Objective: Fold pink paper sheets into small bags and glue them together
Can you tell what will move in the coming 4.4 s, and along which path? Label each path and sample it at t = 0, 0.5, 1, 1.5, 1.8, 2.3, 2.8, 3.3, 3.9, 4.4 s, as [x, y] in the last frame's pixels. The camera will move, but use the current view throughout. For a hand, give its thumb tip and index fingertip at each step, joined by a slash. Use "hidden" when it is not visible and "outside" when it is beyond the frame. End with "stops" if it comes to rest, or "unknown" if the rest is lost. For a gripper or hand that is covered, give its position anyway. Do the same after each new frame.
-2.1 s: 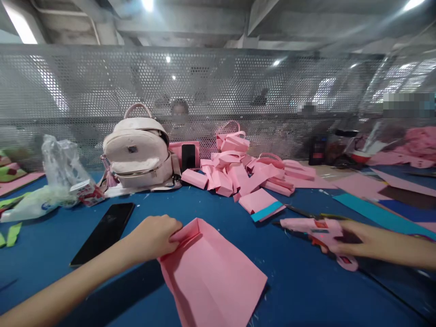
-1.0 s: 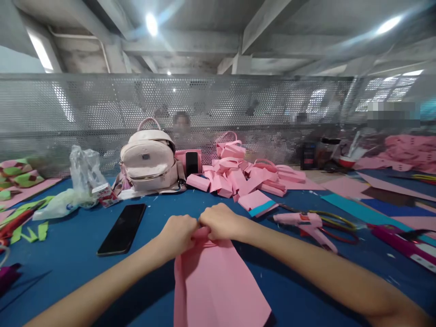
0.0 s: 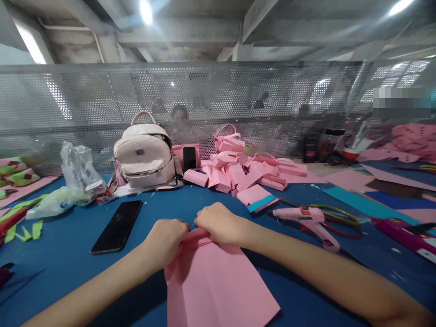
pink paper sheet folded into a bag: [215, 277] [214, 279] [215, 279] [214, 279] [214, 278] [214, 277] [208, 283] [206, 283] [210, 281] [211, 280]
left hand: [177, 238]/[182, 240] [186, 239]/[182, 241] [180, 241]/[181, 242] [176, 240]/[178, 241] [176, 240]/[179, 241] [177, 239]/[180, 240] [174, 238]/[179, 239] [184, 234]/[189, 240] [191, 259]/[198, 247] [190, 263]/[200, 241]
right hand: [210, 231]/[205, 233] [201, 236]/[201, 233] [204, 236]/[204, 233] [208, 237]/[204, 233] [214, 234]/[209, 231] [210, 232]/[206, 232] [201, 239]/[201, 235] [202, 229]/[200, 227] stops

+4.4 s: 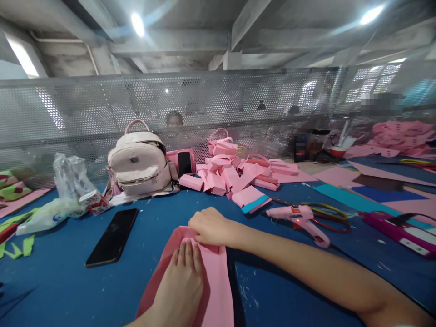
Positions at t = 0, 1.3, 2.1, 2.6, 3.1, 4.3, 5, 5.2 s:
left hand: [186, 268]/[196, 245] [200, 270]/[201, 251] [205, 268]/[212, 245] [208, 281]/[219, 250] [193, 272]/[199, 244] [197, 270]/[206, 251] [186, 263]/[197, 243] [186, 264]/[197, 243]
right hand: [197, 235]/[196, 232] [187, 235]/[185, 232] [214, 243]/[207, 235] [215, 243]/[209, 234] [214, 238]/[209, 234] stops

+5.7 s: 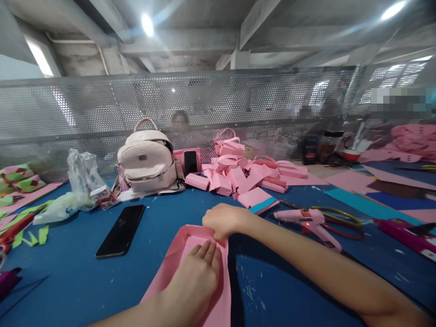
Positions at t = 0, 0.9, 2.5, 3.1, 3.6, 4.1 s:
pink paper sheet folded into a bag: [198, 259] [210, 282] [178, 241] [184, 261] [184, 259] [192, 264]
left hand: [212, 275]/[220, 249] [192, 260]/[200, 247] [181, 211]/[186, 218] unknown
right hand: [218, 237]/[213, 233] [221, 238]/[214, 234] [194, 205]/[200, 212] [194, 210]/[198, 214] [193, 210]/[196, 212] [193, 211]/[193, 213]

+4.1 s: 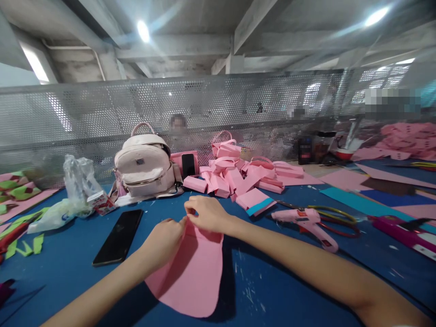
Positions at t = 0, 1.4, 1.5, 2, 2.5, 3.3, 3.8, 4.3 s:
pink paper sheet folded into a bag: [191, 268] [181, 223] [185, 207] [198, 175] [174, 195] [188, 201] stops
pink hot glue gun: [309, 219] [309, 219] [309, 219] [309, 219] [309, 219] [309, 219] [312, 217] [316, 214]
left hand: [175, 229]/[184, 225] [163, 208]/[177, 189] [167, 201]/[177, 182] [201, 233]/[191, 240] [187, 214]/[183, 212] [172, 221]/[177, 206] stops
right hand: [191, 214]/[191, 216] [198, 207]/[199, 201] [199, 201]/[199, 195] [188, 197]/[187, 195] [186, 223]/[180, 215] unknown

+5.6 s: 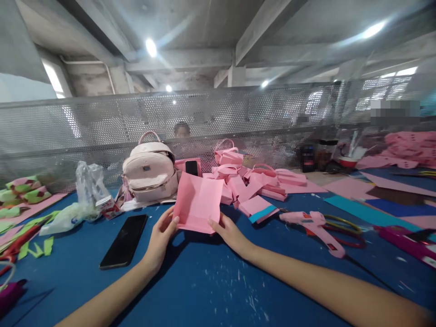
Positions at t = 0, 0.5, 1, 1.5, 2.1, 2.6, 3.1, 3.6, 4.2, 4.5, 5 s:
pink paper sheet folded into a bag: [198, 203] [197, 208] [199, 213] [198, 212] [197, 215] [198, 214] [203, 222] [204, 229] [202, 238] [204, 231] [199, 213]
left hand: [179, 216]/[178, 205] [175, 215]/[178, 211] [183, 221]/[182, 210] [183, 221]/[190, 226] [184, 220]/[192, 223] [183, 220]/[191, 227] [188, 224]/[192, 236] [188, 223]/[192, 233] [184, 222]/[186, 238] [188, 224]/[186, 243] [184, 220]/[188, 235]
right hand: [207, 219]/[202, 209] [208, 217]/[202, 208] [210, 216]/[201, 209] [211, 214]/[201, 209] [210, 216]/[200, 210] [212, 204]/[208, 192] [191, 198]/[189, 193] [191, 203]/[194, 202] [175, 213]/[181, 213] [179, 199]/[179, 201] [186, 181]/[180, 177]

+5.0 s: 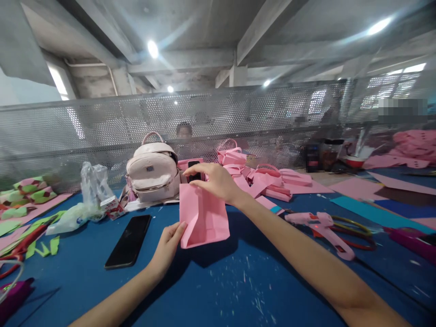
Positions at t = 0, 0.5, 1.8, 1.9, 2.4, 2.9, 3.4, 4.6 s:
pink paper sheet folded into a bag: [204, 214] [195, 215] [189, 197] [189, 197] [186, 190] [182, 186] [178, 184] [201, 226]
left hand: [189, 221]/[193, 236] [183, 218]/[190, 216] [181, 231]/[177, 199] [181, 228]/[176, 199] [181, 219]/[177, 199] [177, 213]/[175, 200] stops
right hand: [191, 182]/[184, 178] [185, 211]/[188, 211] [185, 213]/[176, 224] [183, 211]/[177, 219] [182, 201]/[180, 207] [183, 202]/[178, 205] [183, 205]/[175, 206] [178, 206]/[169, 204]

